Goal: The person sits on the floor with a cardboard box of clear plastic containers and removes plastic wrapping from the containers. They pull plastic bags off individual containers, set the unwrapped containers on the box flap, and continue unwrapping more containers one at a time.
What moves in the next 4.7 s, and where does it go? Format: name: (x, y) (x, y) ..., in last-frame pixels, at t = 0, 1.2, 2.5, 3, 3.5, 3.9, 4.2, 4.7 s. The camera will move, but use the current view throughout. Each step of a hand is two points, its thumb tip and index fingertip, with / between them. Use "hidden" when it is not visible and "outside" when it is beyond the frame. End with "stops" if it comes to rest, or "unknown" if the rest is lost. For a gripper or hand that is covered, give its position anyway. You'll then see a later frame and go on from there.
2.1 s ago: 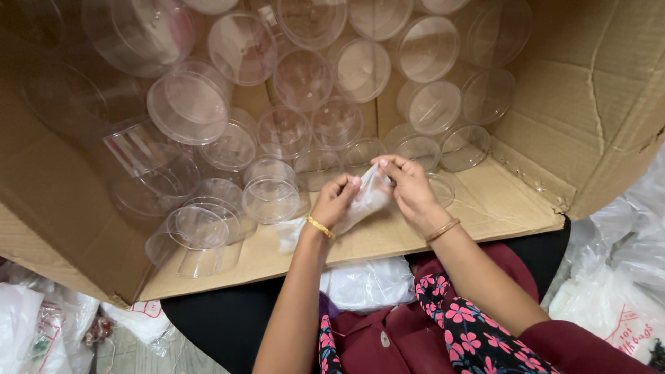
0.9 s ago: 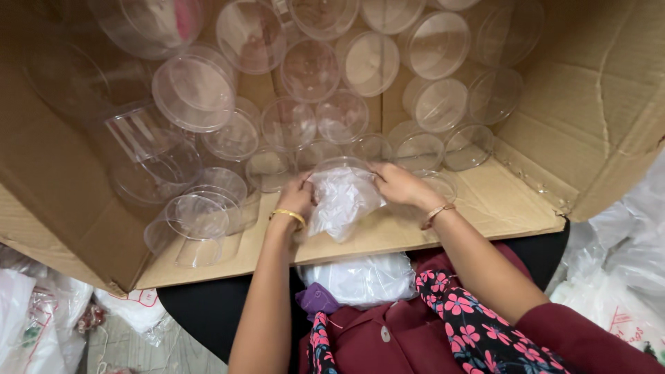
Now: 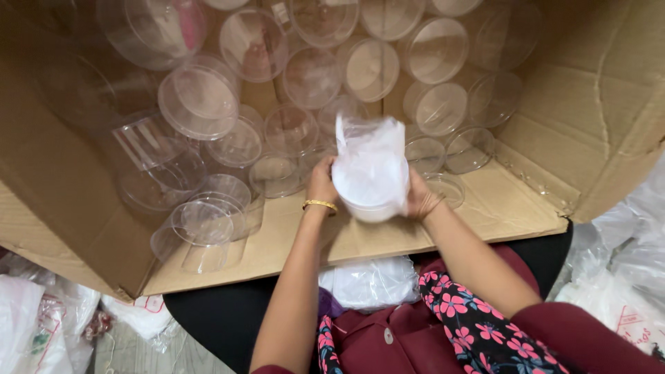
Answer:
clear round plastic container: hidden hidden (352, 182) (356, 186) (370, 195) (376, 223) stops
left hand: (344, 172)/(339, 165) (187, 142)/(79, 114) (325, 200)/(322, 159) (325, 203)/(332, 162) (339, 209)/(332, 160) (374, 248)/(366, 184) (371, 246)/(367, 193) (371, 248)/(365, 193)
right hand: (383, 157)/(358, 161) (624, 111)/(635, 100) (372, 223)/(387, 149) (364, 223)/(377, 151) (377, 231)/(386, 158) (386, 257)/(374, 188) (385, 260)/(370, 192) (384, 261)/(364, 195)

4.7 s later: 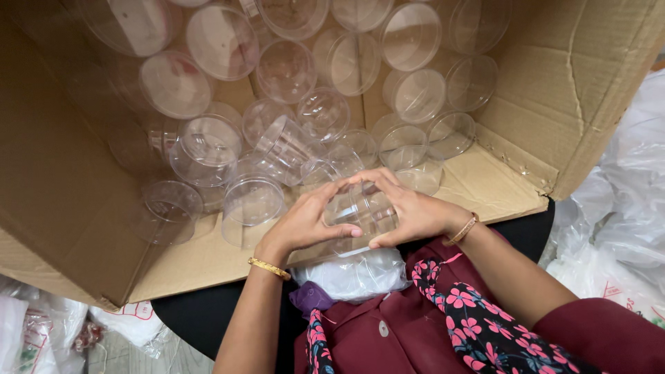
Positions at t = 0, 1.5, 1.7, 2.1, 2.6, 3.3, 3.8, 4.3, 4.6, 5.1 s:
clear round plastic container: (359, 214) (348, 205) (345, 216) (390, 175) (384, 130) (361, 159) stops
clear plastic lid: hidden hidden hidden hidden hidden (402, 192) (365, 182) (377, 171) stops
left hand: (360, 237)/(351, 181) (304, 195)/(325, 175) (306, 201)/(326, 184) (308, 179)/(316, 164) (328, 181)/(322, 167) (340, 188)/(348, 173) (342, 190)/(340, 163) (171, 137)/(157, 126) (185, 148)/(171, 141) (186, 165)/(146, 150)
right hand: (374, 249)/(350, 182) (359, 243)/(370, 176) (358, 249)/(363, 187) (396, 193)/(402, 152) (384, 158)/(402, 129) (427, 193)/(424, 195) (394, 180)/(381, 168) (411, 176)/(394, 177) stops

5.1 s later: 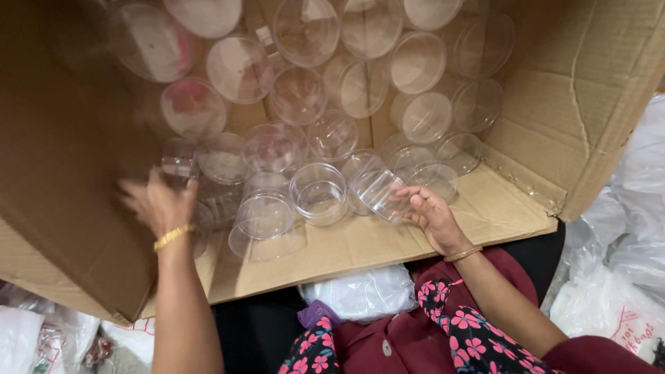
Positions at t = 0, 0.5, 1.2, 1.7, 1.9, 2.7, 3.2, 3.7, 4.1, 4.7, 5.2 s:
clear round plastic container: (175, 168) (336, 202) (306, 180) (316, 195) (317, 198) (318, 214) (337, 193) (345, 202) (348, 204) (351, 215) (354, 215)
clear plastic lid: (380, 191) (419, 170) (404, 217) (412, 214) (411, 198) (356, 202) (377, 178) (375, 189) (383, 194) (382, 209) (396, 205)
left hand: (197, 182)/(159, 167) (346, 254)/(344, 216) (260, 209)/(272, 151) (266, 199)/(284, 170) (269, 198)/(292, 172) (289, 208)/(285, 178) (318, 188)/(306, 160) (331, 196)/(321, 166) (356, 234)/(314, 162) (360, 244)/(324, 177) (360, 241)/(326, 173)
right hand: (415, 198)/(401, 195) (452, 185)/(435, 178) (385, 225)/(383, 179) (417, 242)/(404, 193) (441, 208)/(427, 188) (346, 244)/(330, 166) (367, 227)/(371, 132) (372, 238)/(361, 150) (379, 239)/(369, 149) (383, 258)/(366, 167) (391, 251)/(381, 155)

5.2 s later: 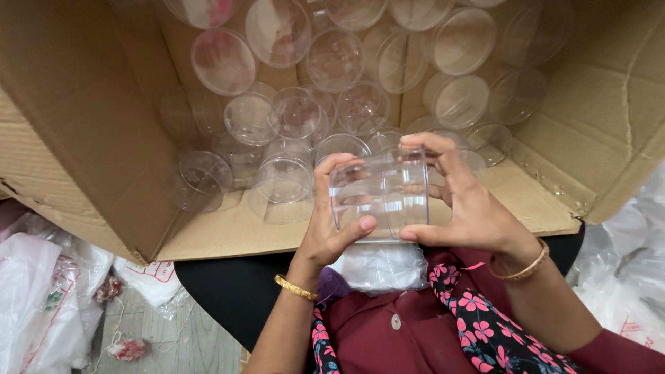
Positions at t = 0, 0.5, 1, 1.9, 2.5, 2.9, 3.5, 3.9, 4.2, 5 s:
clear round plastic container: (342, 157) (342, 157) (342, 157) (342, 157) (342, 157) (342, 157) (340, 166) (336, 162) (340, 177) (360, 214)
clear round plastic container: (372, 197) (377, 197) (382, 200) (401, 225) (406, 198) (406, 201) (478, 193) (461, 184) stops
clear plastic lid: (414, 193) (410, 194) (410, 198) (410, 202) (401, 176) (404, 179) (475, 177) (454, 174) stops
clear plastic lid: (377, 211) (377, 211) (377, 211) (377, 211) (377, 211) (377, 211) (377, 211) (377, 211) (415, 205) (405, 207)
left hand: (374, 224)/(347, 155) (378, 223)/(352, 154) (383, 231)/(357, 159) (375, 210)/(404, 157) (355, 207)/(376, 157) (360, 199)/(380, 159) (380, 198)/(365, 159) (313, 162)/(304, 134) (324, 180)/(318, 141) (349, 245)/(358, 181)
right hand: (402, 237)/(406, 143) (401, 240)/(404, 149) (402, 251)/(402, 161) (436, 216)/(393, 169) (379, 257)/(420, 159) (385, 255)/(418, 170) (487, 210)/(495, 161) (394, 234)/(393, 197) (428, 207)/(416, 184) (386, 239)/(383, 167)

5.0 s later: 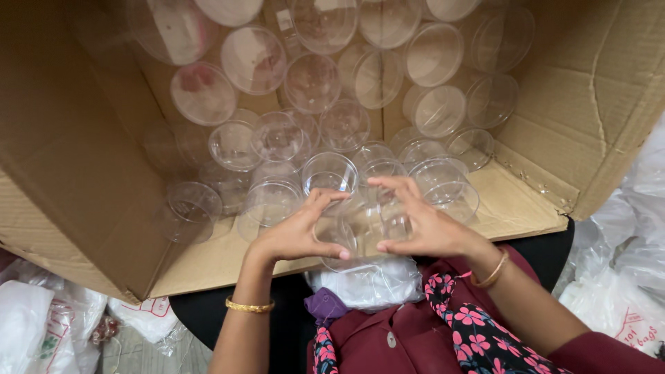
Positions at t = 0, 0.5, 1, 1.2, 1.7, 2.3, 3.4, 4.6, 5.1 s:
clear round plastic container: (353, 226) (360, 229) (358, 231) (359, 231) (358, 221) (363, 201) (393, 189) stops
clear plastic lid: (393, 218) (381, 227) (380, 228) (378, 228) (369, 224) (358, 227) (389, 211) stops
translucent white plastic bag: hidden hidden hidden hidden hidden (366, 283) (379, 288) (371, 252) (370, 247)
left hand: (345, 259)/(349, 194) (357, 263)/(359, 191) (356, 265)/(357, 195) (356, 264)/(356, 196) (354, 240)/(342, 180) (316, 185)/(338, 160) (366, 292)/(374, 280) (358, 193)/(365, 186) (358, 180)/(354, 178)
right hand: (381, 251)/(371, 179) (374, 260)/(358, 191) (373, 266)/(357, 197) (373, 266)/(354, 196) (367, 255)/(358, 174) (374, 242)/(392, 168) (398, 274)/(396, 269) (388, 193)/(386, 190) (402, 200)/(390, 198)

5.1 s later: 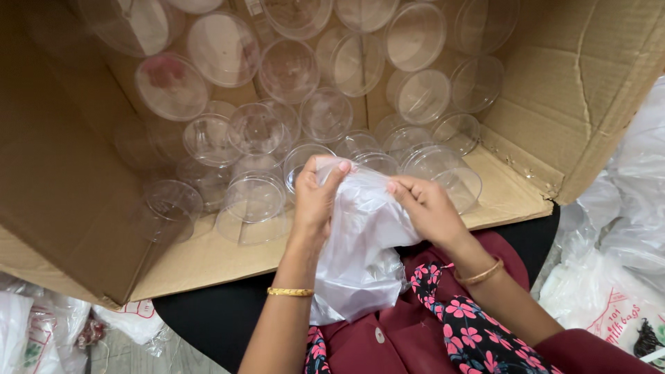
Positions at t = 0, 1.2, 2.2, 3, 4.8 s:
clear round plastic container: (443, 178) (443, 178) (372, 147) (366, 160) hidden
clear plastic lid: (433, 167) (433, 167) (369, 136) (364, 142) hidden
translucent white plastic bag: (359, 237) (418, 253) (391, 225) (363, 192) (361, 217)
left hand: (345, 168)/(341, 166) (391, 230)/(380, 222) (358, 173)/(357, 160) (323, 128)/(317, 116) (380, 134)/(398, 137)
right hand: (391, 187)/(379, 185) (497, 216)/(495, 217) (434, 190)/(414, 164) (392, 110)/(389, 96) (620, 92)/(651, 68)

